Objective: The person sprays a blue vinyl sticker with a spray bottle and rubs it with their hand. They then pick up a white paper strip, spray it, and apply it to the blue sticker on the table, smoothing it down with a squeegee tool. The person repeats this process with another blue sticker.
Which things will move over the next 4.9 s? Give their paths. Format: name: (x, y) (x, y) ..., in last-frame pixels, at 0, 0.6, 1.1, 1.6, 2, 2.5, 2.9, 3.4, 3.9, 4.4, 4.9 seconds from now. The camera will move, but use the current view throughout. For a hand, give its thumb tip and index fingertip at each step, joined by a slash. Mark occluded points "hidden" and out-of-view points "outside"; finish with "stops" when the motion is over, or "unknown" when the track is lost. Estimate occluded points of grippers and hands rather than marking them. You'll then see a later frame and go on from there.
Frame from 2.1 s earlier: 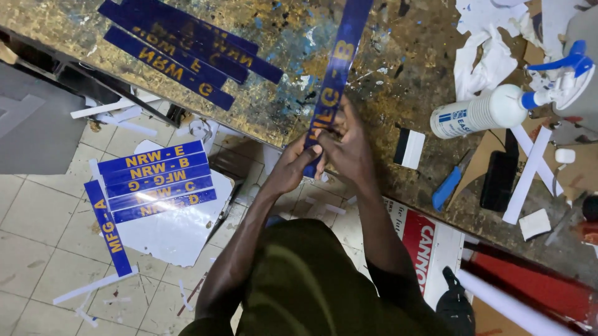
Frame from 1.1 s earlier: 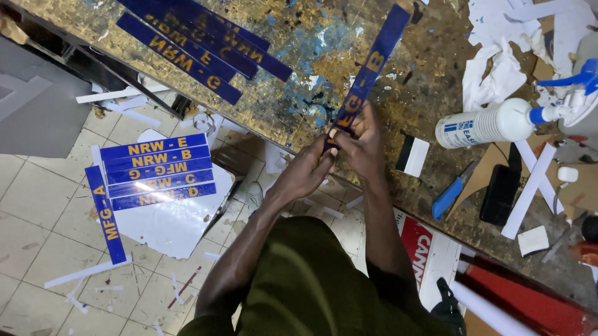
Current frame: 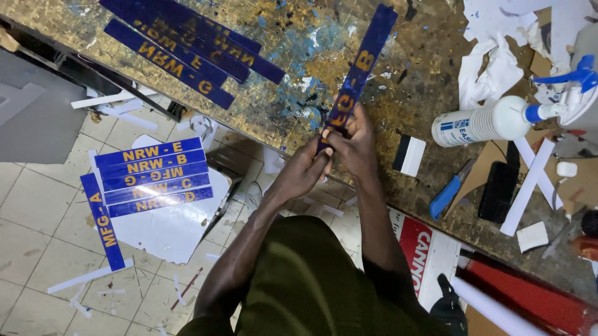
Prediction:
blue MFG-B vinyl sticker strip: (355, 82) (356, 78) (356, 77) (350, 85) (349, 86) (350, 96) (345, 107) (354, 110) (360, 116) (360, 121) (355, 132)
left hand: (324, 152)/(336, 138) (323, 149)/(336, 137) (325, 148)/(331, 124) (320, 150)/(334, 136) (322, 150)/(336, 145) (319, 153)/(329, 159) (313, 159)/(323, 166) (320, 161)/(332, 166) (326, 168)/(335, 175) (325, 167)/(336, 172) (322, 174)/(332, 180)
right hand: (327, 131)/(334, 97) (326, 129)/(335, 92) (325, 130)/(332, 92) (323, 128)/(330, 99) (322, 130)/(326, 108) (318, 122)/(320, 124) (330, 123)/(327, 126) (366, 101)/(360, 131) (386, 94)/(381, 128) (373, 104)/(363, 114) (367, 101)/(364, 94)

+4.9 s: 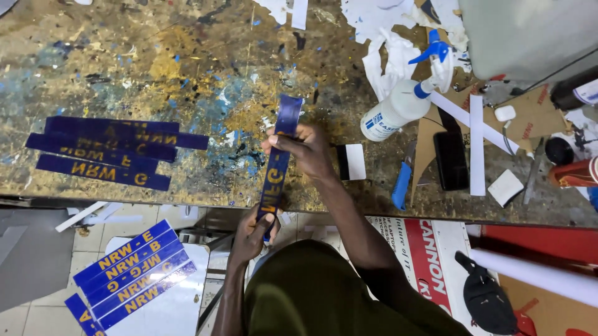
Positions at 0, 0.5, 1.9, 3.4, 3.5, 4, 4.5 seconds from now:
blue MFG-B vinyl sticker strip: (278, 166) (289, 160) (226, 171) (307, 152) (294, 149) (287, 87) (231, 61)
white spray bottle with blue trigger: (406, 103) (406, 103) (406, 103) (406, 103) (406, 103) (399, 97) (349, 161)
left hand: (269, 214)/(281, 215) (276, 209)/(285, 218) (177, 161)/(176, 148) (272, 154)/(280, 141) (261, 151)/(268, 136) (250, 100)/(262, 80) (178, 80)/(204, 48)
right hand: (269, 139)/(268, 133) (302, 97)/(285, 106) (286, 175)/(282, 178) (366, 153)/(356, 151) (389, 145)/(381, 141) (404, 59)/(412, 31) (357, 110)/(340, 106)

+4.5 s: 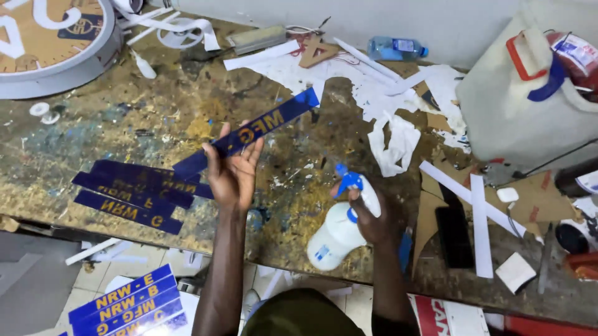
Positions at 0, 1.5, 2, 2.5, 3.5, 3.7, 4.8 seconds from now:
blue MFG-B vinyl sticker strip: (248, 133) (290, 150) (292, 181) (266, 206) (237, 248) (240, 251) (284, 228)
white spray bottle with blue trigger: (342, 228) (365, 228) (389, 182) (387, 175) stops
left hand: (202, 146)/(228, 122) (263, 149)/(280, 134) (265, 179)/(277, 171) (248, 204)/(256, 194) (177, 253)/(213, 227) (182, 261)/(215, 229) (303, 227)/(312, 214)
right hand: (349, 183)/(336, 178) (383, 199)/(376, 200) (410, 154)/(418, 138) (388, 199)/(438, 183) (338, 222)/(336, 203) (338, 221)/(341, 224) (346, 234)/(336, 236)

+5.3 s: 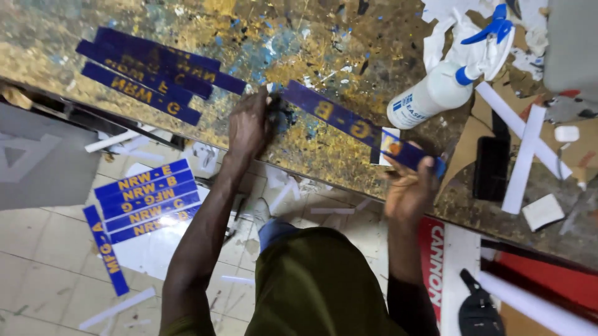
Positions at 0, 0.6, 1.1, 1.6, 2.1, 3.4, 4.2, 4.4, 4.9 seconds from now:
blue MFG-B vinyl sticker strip: (360, 129) (345, 142) (339, 138) (297, 131) (322, 150) (313, 107) stops
left hand: (272, 108)/(267, 89) (337, 141)/(360, 117) (320, 143)/(327, 113) (275, 142)/(276, 111) (304, 154)/(314, 123) (369, 187)/(365, 142) (341, 116)/(352, 111) (367, 127)/(388, 105) (451, 114)/(431, 55)
right hand: (426, 158)/(413, 151) (402, 165)/(395, 157) (358, 158)/(364, 130) (364, 135)/(354, 123) (383, 157)/(369, 158) (386, 163)/(350, 137) (361, 161)/(349, 144) (376, 141)/(386, 117) (447, 132)/(445, 120)

